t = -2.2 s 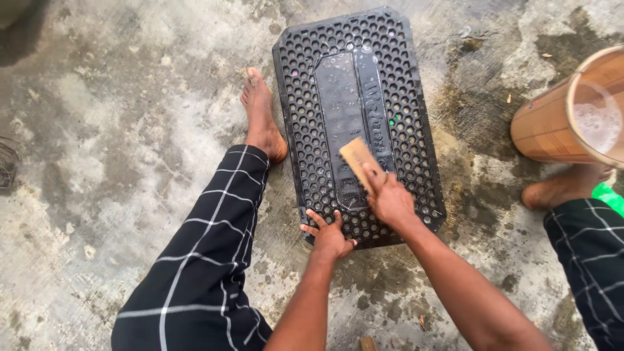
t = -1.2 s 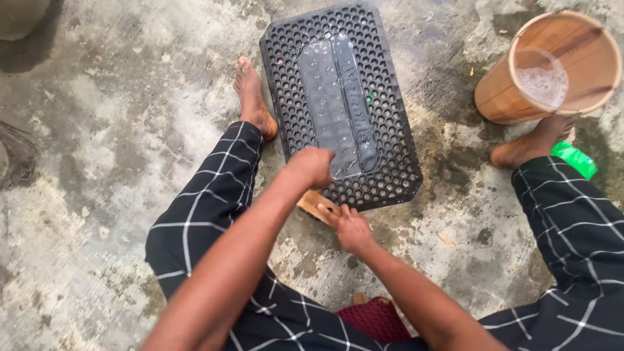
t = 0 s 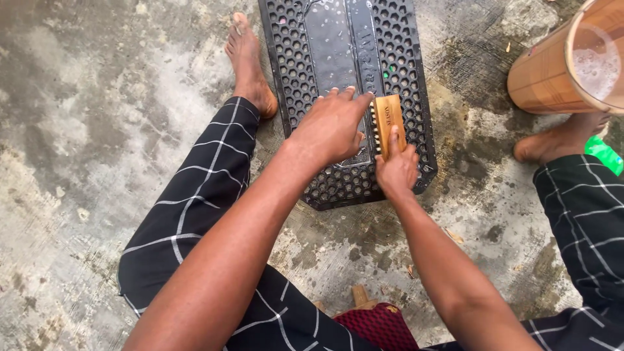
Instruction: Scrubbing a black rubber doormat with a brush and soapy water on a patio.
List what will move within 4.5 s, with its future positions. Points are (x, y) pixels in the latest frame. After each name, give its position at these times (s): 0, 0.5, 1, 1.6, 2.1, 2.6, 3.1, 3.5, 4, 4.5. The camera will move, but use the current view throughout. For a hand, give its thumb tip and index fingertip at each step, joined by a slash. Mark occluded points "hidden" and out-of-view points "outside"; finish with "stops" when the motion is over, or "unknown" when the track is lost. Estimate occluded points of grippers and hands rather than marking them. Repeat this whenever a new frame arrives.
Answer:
wooden scrub brush: (390, 129) (304, 178) (343, 163) (390, 144) (327, 201) (366, 143) (374, 153) (371, 151) (441, 173) (428, 122)
left hand: (354, 134)/(366, 91) (396, 161)/(414, 110) (386, 138)/(397, 87) (384, 131)/(393, 85) (375, 136)/(380, 94) (372, 157)/(349, 146) (373, 168)/(365, 144) (379, 173)/(354, 147) (429, 191)/(434, 157) (417, 140)/(426, 106)
right hand: (377, 158)/(395, 126) (345, 197)/(330, 189) (346, 151)/(365, 141) (378, 167)/(376, 142) (343, 207)/(320, 194) (357, 191)/(373, 152) (519, 229)/(523, 166) (527, 229)/(531, 162) (543, 243)/(545, 179) (553, 250)/(549, 181)

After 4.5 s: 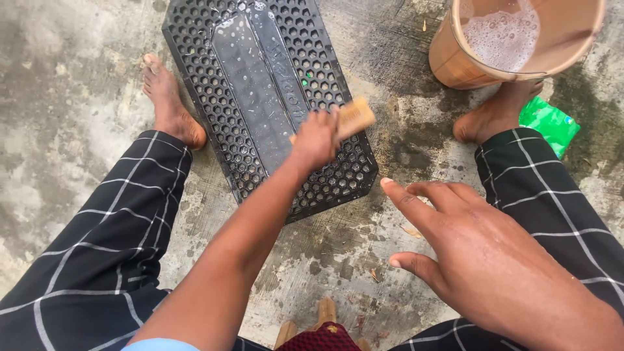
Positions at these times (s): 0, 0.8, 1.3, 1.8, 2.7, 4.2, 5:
wooden scrub brush: (339, 124) (310, 129) (364, 159) (301, 145) (250, 190) (262, 194) (354, 161)
left hand: (333, 144)/(333, 108) (313, 149)/(296, 116) (359, 176)/(365, 142) (306, 164)/(290, 134) (265, 202)/(232, 191) (272, 213)/(254, 198) (346, 182)/(346, 146)
right hand: (398, 262)/(392, 185) (388, 273)/(376, 192) (383, 245)/(376, 177) (399, 267)/(384, 186) (401, 256)/(385, 189) (388, 288)/(370, 206) (385, 280)/(370, 203)

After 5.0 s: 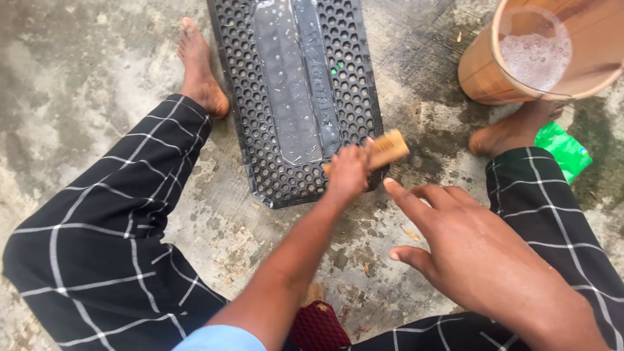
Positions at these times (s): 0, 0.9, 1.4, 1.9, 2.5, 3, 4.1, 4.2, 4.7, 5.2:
wooden scrub brush: (372, 154) (377, 163) (353, 112) (356, 157) (337, 171) (268, 107) (291, 83) (298, 103) (290, 157) (273, 122)
left hand: (361, 174)/(368, 138) (365, 178)/(375, 147) (348, 132)/(350, 94) (348, 169)/(357, 143) (333, 185)/(335, 157) (282, 127)/(255, 102) (304, 104)/(272, 78) (312, 126)/(280, 100) (291, 175)/(273, 148) (285, 142)/(254, 117)
right hand: (397, 256)/(393, 184) (400, 256)/(400, 183) (401, 258)/(396, 184) (406, 264)/(405, 187) (409, 264)/(407, 186) (403, 260)/(400, 185) (398, 261)/(400, 187) (401, 262)/(401, 187) (405, 263)/(402, 188) (404, 258)/(402, 185)

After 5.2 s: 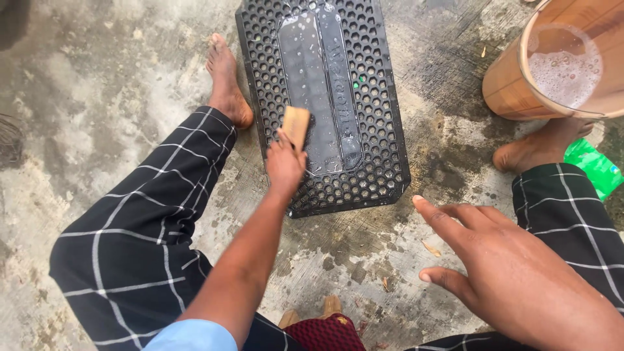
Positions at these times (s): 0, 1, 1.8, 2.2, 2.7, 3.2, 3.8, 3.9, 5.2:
wooden scrub brush: (293, 134) (369, 108) (376, 119) (387, 172) (382, 146) (377, 175) (269, 146) (278, 142) (359, 172)
left hand: (304, 154)/(275, 129) (358, 122)/(370, 89) (372, 142)/(381, 105) (377, 186)/(391, 158) (371, 163)/(382, 132) (370, 192)/(374, 160) (285, 159)/(253, 144) (298, 153)/(263, 141) (343, 186)/(355, 156)
right hand: (427, 274)/(425, 200) (427, 272)/(427, 197) (435, 270)/(435, 196) (453, 242)/(464, 165) (443, 241)/(452, 168) (447, 251)/(453, 178) (446, 260)/(446, 185) (443, 261)/(443, 187) (445, 268)/(445, 190)

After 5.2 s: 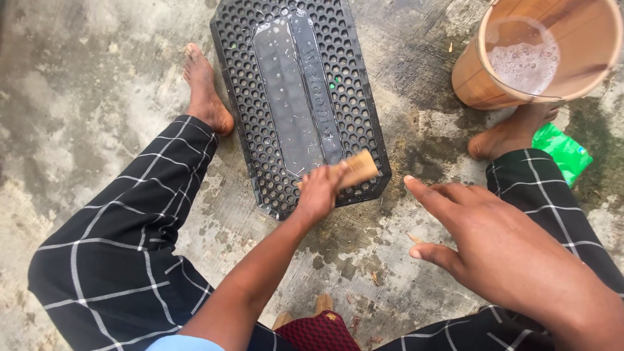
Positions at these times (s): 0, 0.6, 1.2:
wooden scrub brush: (344, 173) (342, 75) (364, 194)
left hand: (330, 187)/(338, 157) (347, 107)/(337, 76) (352, 202)/(373, 187)
right hand: (421, 257)/(418, 182) (417, 254)/(413, 183) (420, 274)/(413, 202)

